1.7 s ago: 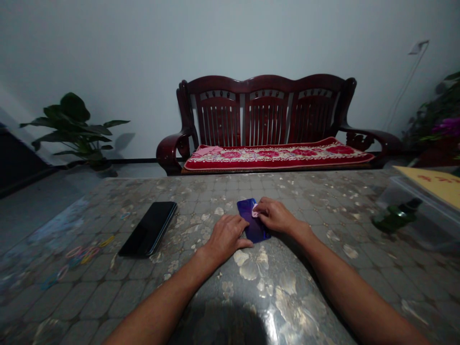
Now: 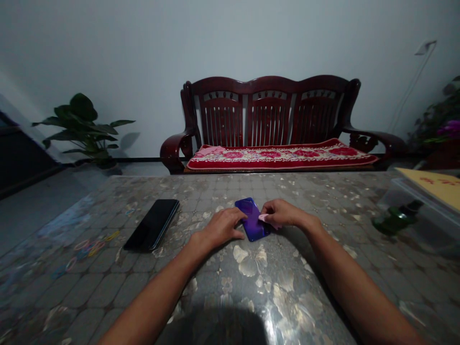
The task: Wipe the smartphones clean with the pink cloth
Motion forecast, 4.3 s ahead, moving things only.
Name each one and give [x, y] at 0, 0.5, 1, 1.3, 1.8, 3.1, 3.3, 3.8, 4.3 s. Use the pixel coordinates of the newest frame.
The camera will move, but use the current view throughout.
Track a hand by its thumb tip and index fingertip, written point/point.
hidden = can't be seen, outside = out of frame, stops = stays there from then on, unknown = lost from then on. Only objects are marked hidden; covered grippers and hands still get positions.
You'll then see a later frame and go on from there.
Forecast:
small pink cloth: [264, 218] [266, 215] [267, 206] [267, 205] [265, 208] [261, 209] [248, 210] [246, 211] [258, 212]
left hand: [244, 236]/[248, 220] [237, 222]/[255, 204] [239, 224]/[245, 201] [245, 223]/[238, 204] [245, 229]/[238, 210] [235, 224]/[238, 201] stops
right hand: [262, 220]/[265, 221] [264, 216]/[266, 218] [264, 206]/[265, 210] [264, 204]/[265, 208] [269, 208]/[267, 208] [263, 211]/[262, 211] [254, 215]/[248, 213] [251, 217]/[246, 216] [260, 217]/[259, 216]

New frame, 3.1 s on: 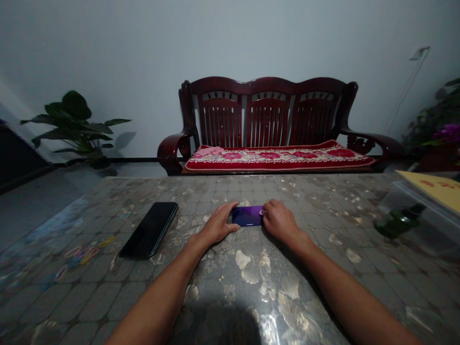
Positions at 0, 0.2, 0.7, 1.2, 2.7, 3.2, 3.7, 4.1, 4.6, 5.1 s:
small pink cloth: [262, 212] [249, 213] [247, 214] [260, 215] [243, 218] [244, 215] [238, 208] [242, 210] [263, 211] [258, 215]
right hand: [265, 214]/[264, 214] [256, 218]/[250, 217] [253, 221]/[248, 219] [262, 220]/[261, 219] [247, 223]/[244, 224] [250, 220]/[246, 220] [242, 218]/[236, 213] [244, 218]/[240, 217] [267, 216]/[264, 216] [265, 221]/[260, 220]

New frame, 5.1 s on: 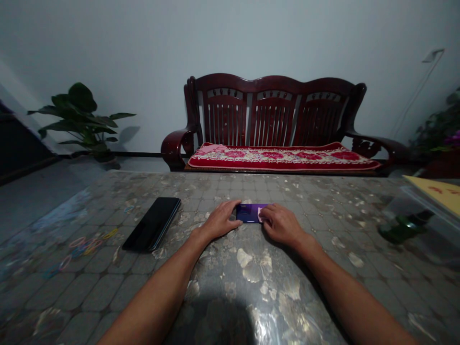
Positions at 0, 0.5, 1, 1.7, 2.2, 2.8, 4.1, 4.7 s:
small pink cloth: [261, 215] [270, 211] [267, 211] [270, 211] [271, 217] [266, 211] [260, 206] [252, 206]
right hand: [267, 221]/[263, 220] [275, 216]/[271, 215] [271, 217]/[268, 217] [278, 217]/[272, 217] [276, 218]/[271, 219] [270, 213]/[267, 212] [264, 208]/[260, 209] [256, 211]/[252, 211]

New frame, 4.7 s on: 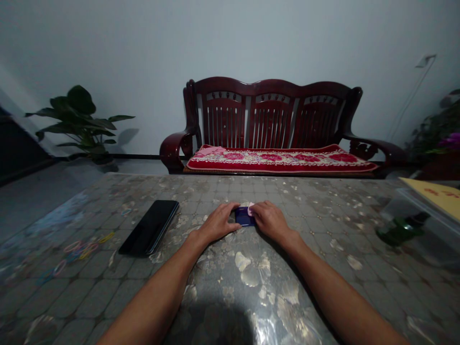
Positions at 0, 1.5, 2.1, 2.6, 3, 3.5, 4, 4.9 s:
purple smartphone: [254, 216] [254, 215] [256, 220] [262, 224] [259, 222] stops
small pink cloth: [251, 209] [274, 210] [265, 204] [267, 206] [258, 204] [256, 207] [258, 211] [253, 219]
left hand: [238, 226]/[241, 207] [237, 225]/[240, 209] [249, 240]/[242, 223] [254, 244]/[251, 233] [254, 245]/[251, 232] [252, 243]/[254, 234] stops
right hand: [255, 214]/[250, 214] [276, 214]/[275, 216] [269, 208]/[266, 209] [271, 210]/[267, 209] [263, 208]/[257, 207] [260, 213]/[255, 212] [264, 216]/[258, 215] [259, 223]/[256, 226]

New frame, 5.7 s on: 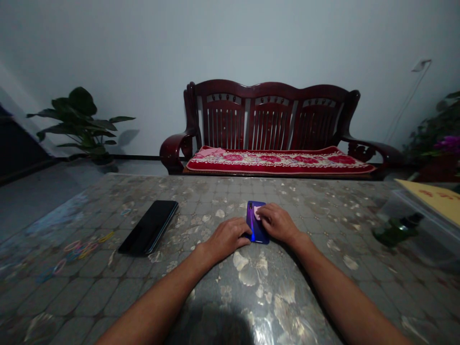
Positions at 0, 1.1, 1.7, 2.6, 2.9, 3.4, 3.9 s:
small pink cloth: [257, 213] [252, 223] [256, 224] [256, 222] [257, 220] [260, 215] [258, 215]
left hand: [249, 242]/[251, 237] [248, 242]/[253, 237] [239, 232]/[250, 229] [247, 216]/[266, 210] [240, 221]/[254, 208] [235, 231]/[234, 214] [235, 236]/[238, 214]
right hand: [264, 219]/[257, 219] [261, 227]/[254, 228] [261, 228]/[257, 230] [263, 228]/[258, 230] [265, 226]/[259, 227] [267, 219]/[261, 219] [262, 221]/[257, 220]

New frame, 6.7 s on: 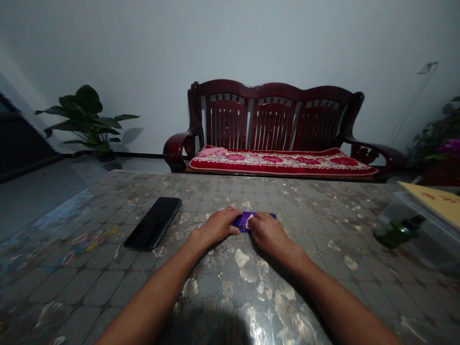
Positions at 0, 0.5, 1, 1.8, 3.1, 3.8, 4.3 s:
purple smartphone: [254, 222] [254, 223] [254, 223] [253, 220] [255, 203] [252, 211] [252, 195]
small pink cloth: [249, 221] [261, 214] [261, 214] [263, 214] [272, 204] hidden hidden
right hand: [254, 226]/[252, 228] [266, 218]/[262, 218] [267, 218]/[263, 219] [267, 215]/[263, 215] [274, 207]/[269, 203] unknown

